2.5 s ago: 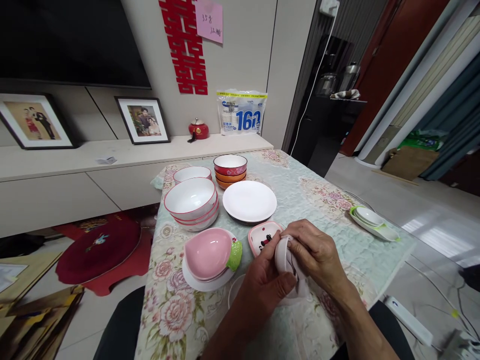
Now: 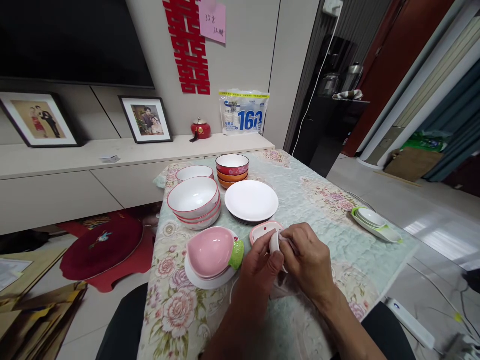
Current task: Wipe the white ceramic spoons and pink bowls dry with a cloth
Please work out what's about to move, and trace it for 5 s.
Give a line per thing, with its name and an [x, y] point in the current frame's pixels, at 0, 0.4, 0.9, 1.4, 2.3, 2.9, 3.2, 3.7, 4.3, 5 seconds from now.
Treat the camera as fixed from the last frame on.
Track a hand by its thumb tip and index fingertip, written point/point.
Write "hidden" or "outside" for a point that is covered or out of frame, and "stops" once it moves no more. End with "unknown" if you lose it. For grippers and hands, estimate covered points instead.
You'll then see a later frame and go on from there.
small white ceramic dish: [276, 247] [274, 244] [280, 250] [284, 255] [290, 255] [290, 252] [296, 254] [290, 250] [288, 242] [281, 248]
pale pink cloth: [283, 283] [293, 283] [287, 280] [300, 277] [305, 282] [300, 272] [309, 279] [302, 274] stops
left hand: [283, 252]/[281, 231] [281, 253]/[273, 226] [282, 253]/[281, 231] [289, 263]/[275, 228] [301, 276]/[274, 226] [299, 267]/[284, 233] [304, 276]/[277, 228] [290, 266]/[291, 251] [289, 256]/[284, 246] [269, 243]/[276, 229]
right hand: [286, 237]/[281, 240] [280, 253]/[275, 260] [289, 233]/[284, 235] [289, 240]/[278, 236] [291, 239]/[280, 238] [299, 240]/[285, 238] [296, 238]/[287, 238] [304, 238]/[287, 235] [292, 233]/[289, 230] [296, 232]/[289, 229]

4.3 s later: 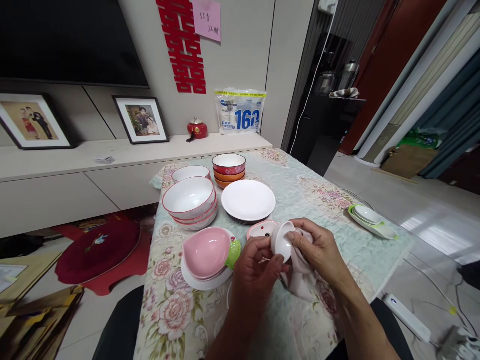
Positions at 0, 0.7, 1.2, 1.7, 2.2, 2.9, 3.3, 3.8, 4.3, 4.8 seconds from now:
small white ceramic dish: [282, 242] [274, 248] [272, 246] [269, 243] [260, 237] [313, 212] [380, 209] [368, 211] stops
pale pink cloth: [301, 271] [301, 272] [292, 265] [289, 269] [289, 269] [287, 257] stops
left hand: [284, 255]/[280, 246] [264, 243]/[271, 228] [283, 257]/[274, 228] [281, 256]/[271, 228] [252, 236]/[252, 222] [268, 243]/[262, 225] [272, 245]/[268, 228] [259, 240]/[259, 225] [243, 239]/[247, 224] [235, 238]/[245, 226]
right hand: [287, 232]/[284, 230] [291, 231]/[284, 229] [279, 242]/[276, 240] [280, 248]/[273, 254] [283, 233]/[273, 228] [318, 224]/[314, 222] [380, 216]/[374, 215] [370, 218]/[367, 219] [299, 257]/[293, 260] [263, 277]/[257, 276]

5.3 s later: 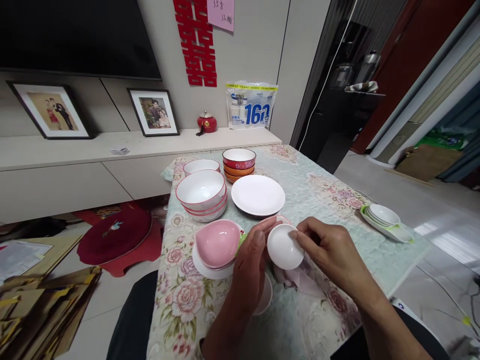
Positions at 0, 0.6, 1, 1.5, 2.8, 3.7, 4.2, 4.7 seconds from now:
small white ceramic dish: [285, 247] [267, 229] [278, 233] [276, 235] [283, 225] [285, 231] [286, 230] [291, 230]
pale pink cloth: [298, 274] [291, 266] [304, 232] [278, 228] [288, 220] [289, 223] [296, 231] [299, 234]
left hand: [262, 227]/[276, 218] [254, 223]/[256, 208] [266, 229]/[271, 211] [280, 238]/[280, 217] [290, 231]/[285, 209] [294, 235]/[295, 217] [296, 238]/[295, 217] [295, 240]/[294, 213]
right hand: [292, 232]/[300, 244] [290, 257]/[279, 253] [307, 222]/[303, 218] [282, 235]/[280, 250] [290, 214]/[281, 209] [295, 221]/[283, 214] [295, 217]/[284, 216] [301, 219]/[287, 214]

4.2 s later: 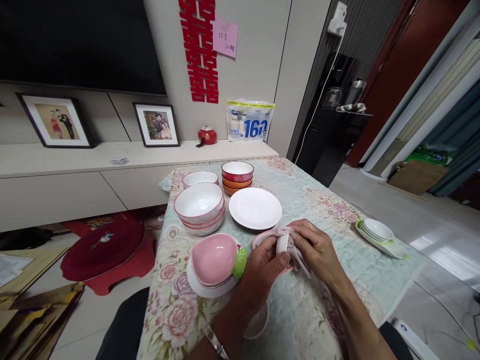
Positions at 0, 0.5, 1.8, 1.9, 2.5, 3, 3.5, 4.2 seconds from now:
pale pink cloth: [293, 247] [294, 250] [301, 259] [303, 262] [300, 261] [294, 252] [305, 263] [292, 253]
left hand: [292, 254]/[291, 232] [291, 256]/[290, 228] [292, 255]/[289, 227] [292, 257]/[283, 225] [291, 255]/[281, 227] [290, 251]/[285, 230] [289, 254]/[275, 228] [288, 247]/[289, 227]

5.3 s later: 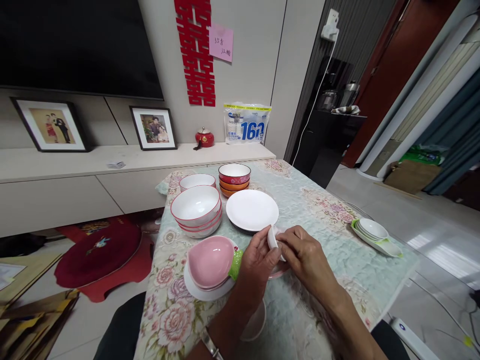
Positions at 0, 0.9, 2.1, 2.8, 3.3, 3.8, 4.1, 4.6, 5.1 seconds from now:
small white ceramic dish: [275, 243] [278, 247] [276, 256] [272, 250] [276, 248] stops
pale pink cloth: [283, 248] [288, 237] [290, 273] [285, 266] [285, 259] [290, 268] [291, 265] [293, 272] [285, 259]
left hand: [280, 248]/[275, 226] [275, 245]/[278, 227] [272, 255]/[279, 238] [265, 249]/[263, 225] [274, 250]/[277, 238] [271, 251]/[279, 242] [277, 251]/[283, 246] [270, 251]/[279, 240] [269, 252]/[280, 246]
right hand: [281, 241]/[272, 241] [289, 232]/[285, 232] [280, 242]/[274, 248] [282, 237]/[270, 236] [287, 239]/[274, 232] [283, 240]/[273, 236] [287, 239]/[275, 233] [281, 241]/[272, 242] [286, 241]/[273, 235]

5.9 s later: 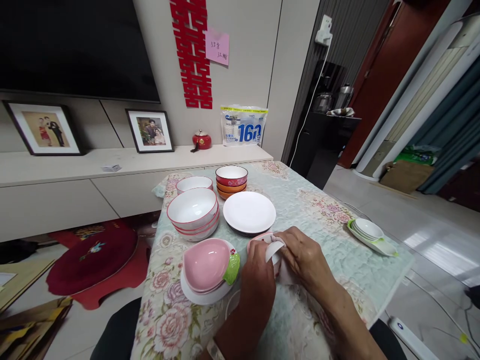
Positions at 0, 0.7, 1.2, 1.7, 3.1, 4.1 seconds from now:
pale pink cloth: [285, 268] [285, 269] [303, 276] [295, 260] [301, 283] [282, 248]
left hand: [266, 254]/[276, 247] [268, 253]/[277, 244] [268, 245]/[268, 237] [265, 241]/[269, 224] [284, 256]/[271, 227] [277, 246]/[275, 226]
right hand: [280, 242]/[271, 242] [279, 241]/[276, 249] [283, 241]/[284, 256] [289, 236]/[283, 231] [277, 251]/[273, 259] [277, 243]/[273, 246]

